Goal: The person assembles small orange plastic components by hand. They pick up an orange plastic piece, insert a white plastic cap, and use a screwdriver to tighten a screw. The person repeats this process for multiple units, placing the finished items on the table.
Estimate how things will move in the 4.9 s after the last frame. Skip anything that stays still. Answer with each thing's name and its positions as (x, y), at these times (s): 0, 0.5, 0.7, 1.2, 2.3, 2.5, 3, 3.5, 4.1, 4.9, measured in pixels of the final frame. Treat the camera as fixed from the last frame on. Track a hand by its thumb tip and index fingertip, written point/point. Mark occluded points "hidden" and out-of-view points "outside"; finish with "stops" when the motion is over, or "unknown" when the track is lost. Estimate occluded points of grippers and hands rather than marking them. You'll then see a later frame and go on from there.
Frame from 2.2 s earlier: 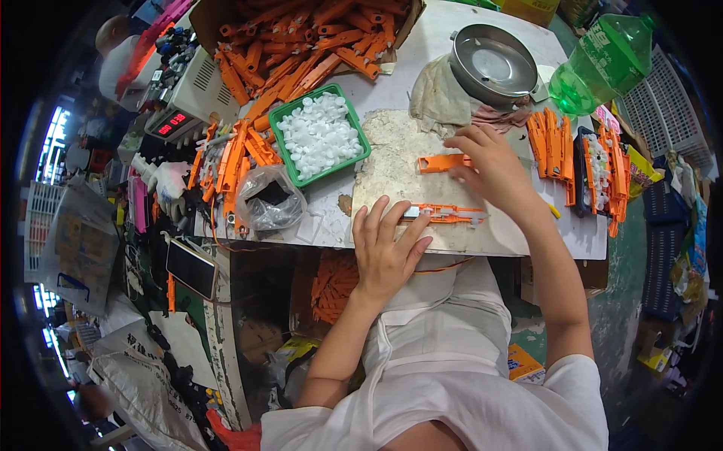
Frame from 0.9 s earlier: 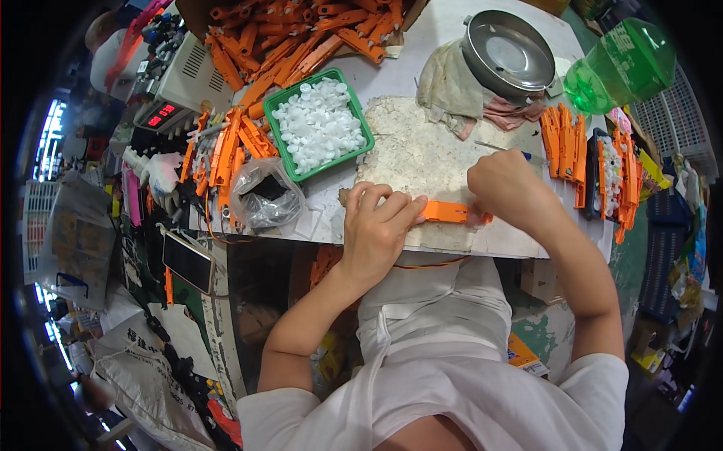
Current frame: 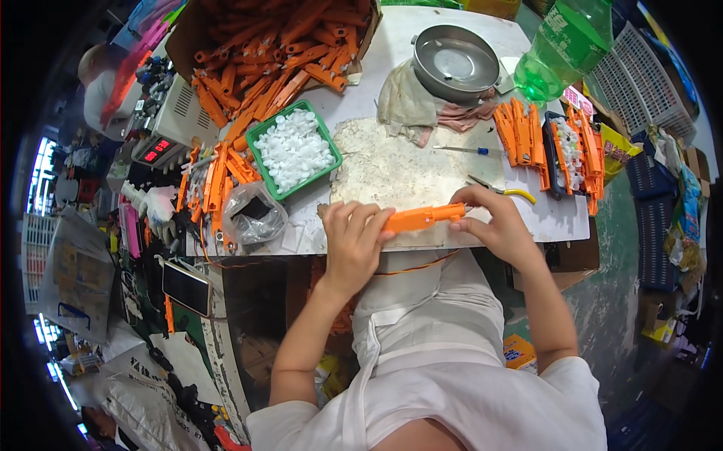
orange plastic lighter body: (423, 219) (448, 250) (456, 265) (410, 243) (419, 227) (414, 216) (474, 116) (467, 114) stops
orange plastic casing cover: (423, 216) (448, 248) (455, 264) (410, 243) (419, 227) (414, 216) (474, 116) (467, 114) stops
red and yellow test cable with plug: (418, 268) (426, 263) (428, 261) (432, 258) (431, 298) (428, 297) (469, 247) stops
left hand: (390, 231)/(387, 210) (424, 270)/(416, 245) (440, 293)/(437, 274) (412, 265)/(428, 262) (440, 246)/(431, 224) (435, 232)/(425, 213) (429, 185)/(417, 167) (425, 190)/(423, 178) stops
right hand: (450, 230)/(452, 204) (490, 235)/(469, 232) (489, 244)/(464, 242) (496, 243)/(487, 245) (430, 280)/(456, 258) (426, 261)/(449, 248) (469, 153)/(484, 160) (462, 145)/(477, 152) stops

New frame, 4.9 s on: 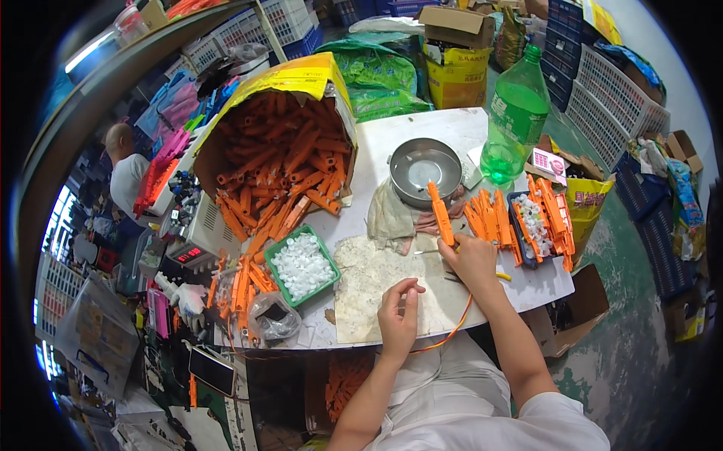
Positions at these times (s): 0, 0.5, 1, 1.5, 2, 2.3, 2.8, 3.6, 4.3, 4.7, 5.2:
orange plastic lighter body: (441, 214) (441, 213) (430, 222) (418, 247) (410, 258) (395, 278) (397, 280) (400, 280) (386, 283) (377, 285) (410, 291)
orange plastic casing cover: (441, 214) (441, 213) (430, 222) (418, 247) (410, 258) (395, 278) (397, 280) (400, 280) (386, 283) (377, 285) (410, 291)
red and yellow test cable with plug: (454, 331) (454, 329) (447, 334) (438, 343) (436, 346) (431, 352) (430, 355) (431, 356) (422, 355) (434, 373) (451, 342)
left hand: (412, 291)/(412, 282) (413, 290)/(413, 281) (409, 288)/(408, 277) (409, 289)/(407, 276) (408, 290)/(404, 277) (401, 290)/(393, 269) (404, 289)/(395, 270) (406, 288)/(397, 271) (393, 292)/(390, 270) (378, 294)/(380, 271) (408, 300)/(417, 285)
right hand: (439, 243)/(456, 249) (439, 241)/(455, 247) (433, 256)/(445, 257) (423, 282)/(436, 276) (421, 293)/(434, 285) (416, 308)/(430, 301) (416, 312)/(429, 306) (415, 314)/(429, 307) (413, 315)/(426, 310) (444, 341)/(449, 327) (455, 245)/(456, 238)

